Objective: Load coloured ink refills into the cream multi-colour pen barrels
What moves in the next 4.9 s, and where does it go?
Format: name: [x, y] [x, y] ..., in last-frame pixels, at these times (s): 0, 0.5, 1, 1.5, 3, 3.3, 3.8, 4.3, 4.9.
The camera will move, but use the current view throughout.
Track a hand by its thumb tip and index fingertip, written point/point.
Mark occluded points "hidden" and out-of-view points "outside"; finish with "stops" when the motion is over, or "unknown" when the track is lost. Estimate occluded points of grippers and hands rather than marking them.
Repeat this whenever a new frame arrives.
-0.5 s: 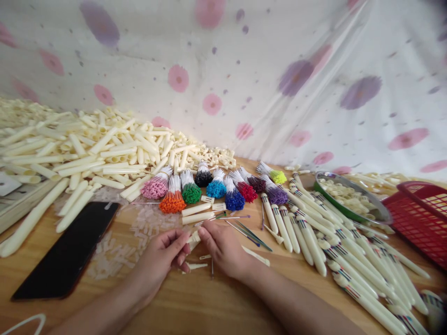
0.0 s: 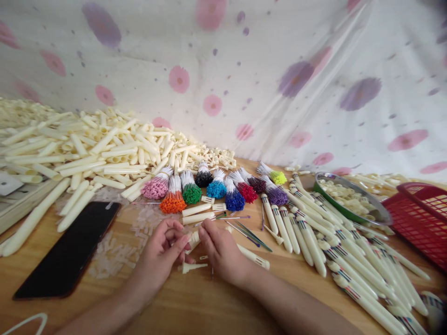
cream pen insert with stem: [194, 239] [202, 229] [215, 228] hidden [197, 240] stops
cream pen barrel: hidden [196, 241] [195, 241] hidden [174, 265] [175, 267] [176, 271] stops
left hand: [193, 235]/[182, 232] [191, 241]/[193, 228] [134, 175]/[135, 176] unknown
right hand: [200, 231]/[205, 242] [210, 218]/[213, 232] [221, 214]/[226, 220] [181, 237]/[181, 234] [203, 230]/[209, 235] [202, 236]/[214, 248] [204, 235]/[210, 245] [202, 233]/[211, 248] [202, 235]/[208, 249]

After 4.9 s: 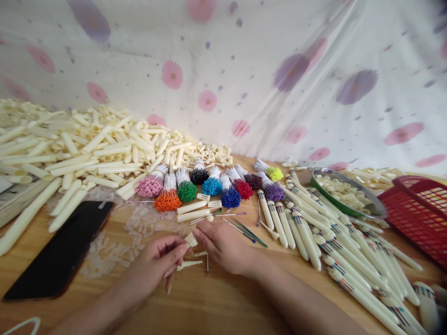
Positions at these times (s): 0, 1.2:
left hand: [192, 245]/[189, 255] [185, 241]/[192, 239]

